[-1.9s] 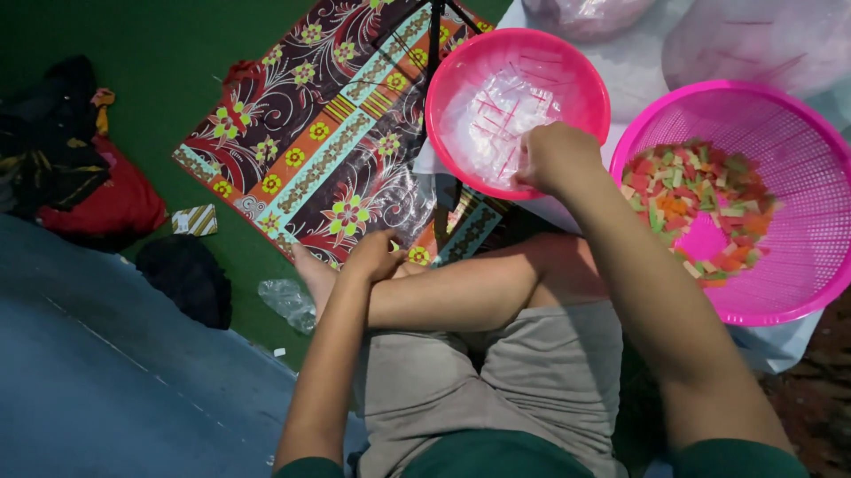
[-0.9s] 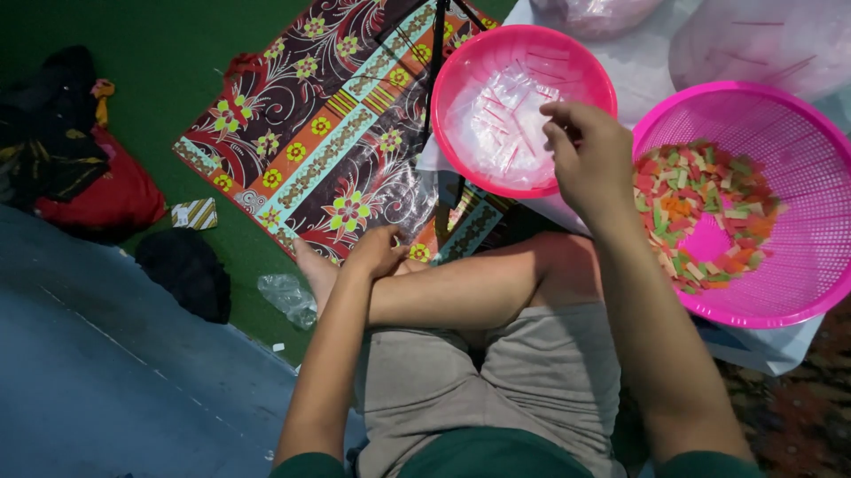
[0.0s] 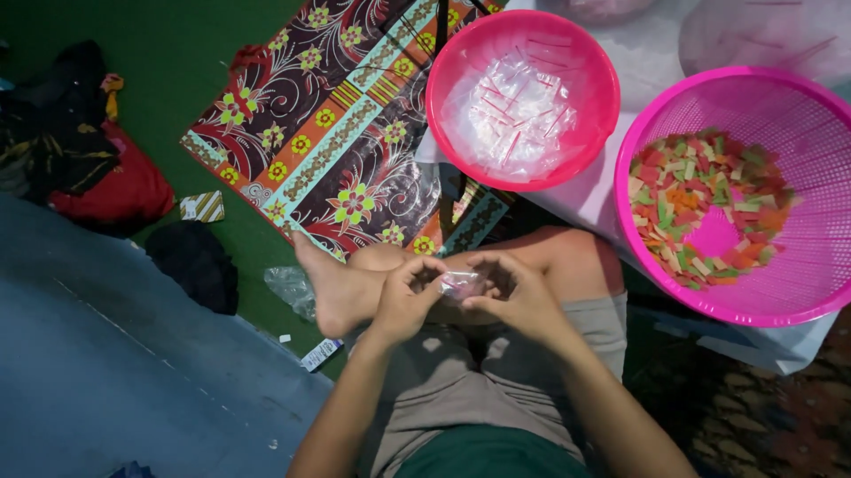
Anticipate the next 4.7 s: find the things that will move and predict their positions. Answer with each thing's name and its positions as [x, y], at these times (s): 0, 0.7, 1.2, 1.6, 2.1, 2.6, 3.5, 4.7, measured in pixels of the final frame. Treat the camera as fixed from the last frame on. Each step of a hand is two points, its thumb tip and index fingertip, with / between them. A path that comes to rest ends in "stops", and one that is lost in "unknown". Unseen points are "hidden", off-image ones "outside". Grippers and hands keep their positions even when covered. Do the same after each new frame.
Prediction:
small clear zip bag: [459, 284] [467, 277] [466, 287] [462, 287] [463, 274] [481, 292] [484, 301] [572, 189]
left hand: [448, 281]/[447, 274] [452, 284]/[452, 273] [460, 292]/[460, 285] [459, 293]/[460, 287] [461, 291]/[458, 287] [476, 304]/[480, 297] [468, 310]/[477, 299] [551, 196]/[555, 184]
right hand: [465, 310]/[472, 258] [478, 275]/[477, 268] [470, 289]/[472, 277] [460, 295]/[469, 280] [471, 289]/[471, 283] [491, 293]/[493, 287] [660, 265]/[667, 250] [706, 215]/[712, 190]

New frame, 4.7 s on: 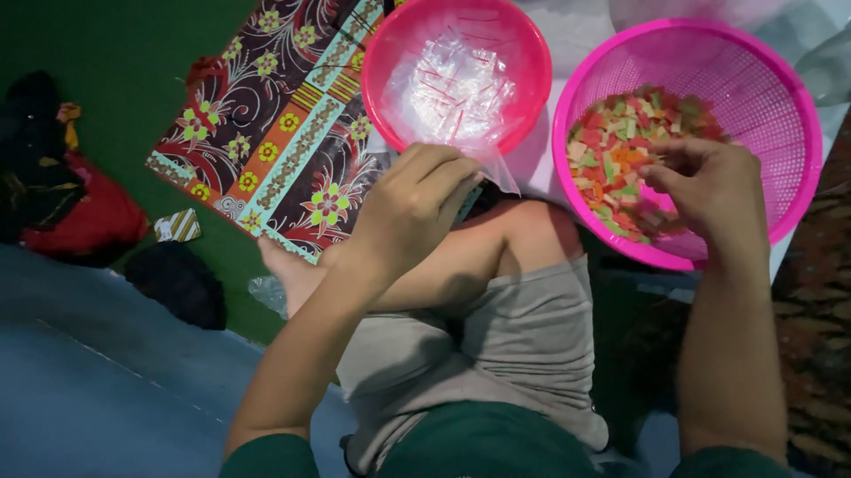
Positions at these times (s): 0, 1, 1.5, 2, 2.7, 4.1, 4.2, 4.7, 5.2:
small clear zip bag: [495, 170] [622, 171] [624, 179] [624, 183] [593, 211] hidden hidden hidden hidden
small green snack piece: [645, 170] [661, 143] [636, 158] hidden hidden hidden hidden hidden hidden
left hand: [475, 179]/[476, 167] [602, 175]/[617, 148] [611, 177]/[623, 149] [604, 193]/[620, 173] [588, 215]/[597, 184] [353, 248]/[349, 243] [354, 249]/[350, 245] [362, 239]/[357, 239] [362, 237]/[356, 237]
right hand: [653, 176]/[657, 150] [659, 154]/[674, 130] [640, 172]/[643, 145] [626, 193]/[639, 154] [602, 215]/[606, 207] outside [535, 29]/outside [452, 155]/[452, 127] [455, 124]/[451, 112]

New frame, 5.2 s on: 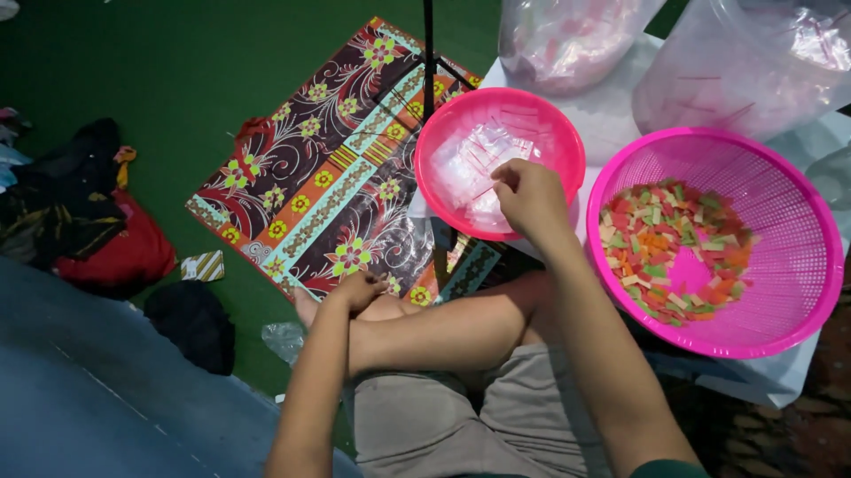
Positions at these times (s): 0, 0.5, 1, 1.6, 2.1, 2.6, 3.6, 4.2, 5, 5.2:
small clear zip bag: [487, 187] [520, 177] [388, 274] [399, 265] [409, 250] [413, 261] [415, 260] [437, 299] [532, 248] [522, 246]
left hand: [388, 286]/[381, 286] [385, 288]/[379, 284] [380, 262]/[393, 253] [392, 269]/[383, 246] [405, 255]/[403, 252] [415, 269]/[411, 262] [411, 268]/[413, 259] [428, 323]/[429, 302] [501, 247]/[504, 234] [492, 248]/[497, 237]
right hand: [500, 190]/[496, 179] [505, 171]/[510, 162] [389, 274]/[382, 257] [411, 264]/[402, 257] [409, 252]/[417, 249] [408, 259]/[413, 255] [418, 258]/[419, 255] [448, 308]/[445, 299] [610, 225]/[617, 210] [612, 219]/[613, 204]

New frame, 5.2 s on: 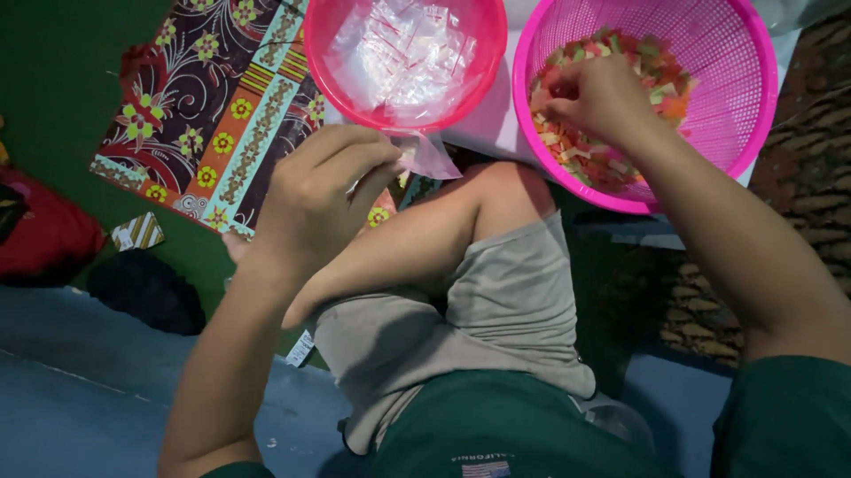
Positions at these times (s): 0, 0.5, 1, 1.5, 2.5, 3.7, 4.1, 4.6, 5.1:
small clear zip bag: [427, 157] [428, 153] [414, 109] hidden hidden hidden [409, 102] [426, 171] [409, 215]
small pale snack piece: hidden [546, 102] [558, 73] [563, 56] [535, 35] [526, 35] [410, 92] hidden hidden
left hand: [393, 167]/[393, 151] [396, 156]/[397, 146] [400, 94]/[397, 92] [386, 102]/[386, 96] [396, 102]/[396, 99] [402, 103]/[404, 97] [405, 116]/[396, 88] [417, 173]/[412, 164] [401, 220]/[399, 215]
right hand: [551, 106]/[551, 88] [552, 107]/[552, 102] [571, 82]/[568, 68] [569, 61]/[568, 42] [538, 46]/[532, 28] [534, 32]/[544, 12] [425, 90]/[417, 56] [434, 171]/[433, 130] [422, 217]/[423, 211]

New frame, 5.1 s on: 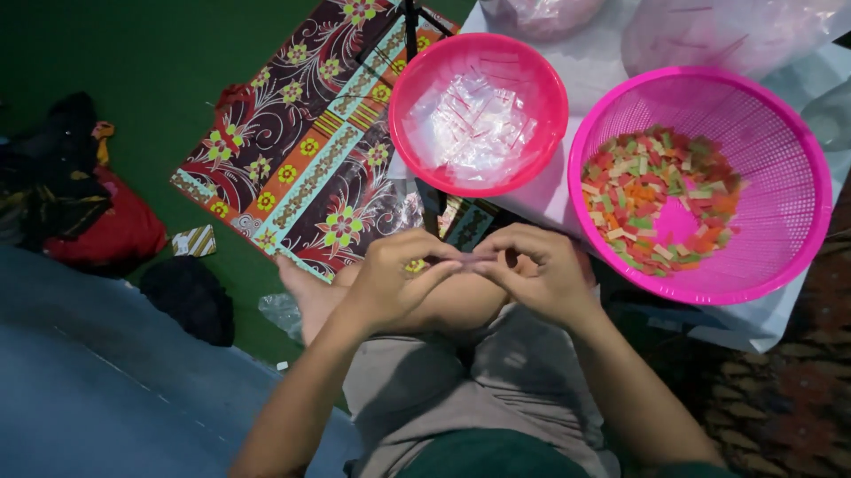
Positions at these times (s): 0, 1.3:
left hand: [460, 265]/[460, 260] [377, 262]/[370, 254]
right hand: [477, 266]/[479, 260] [801, 2]/outside

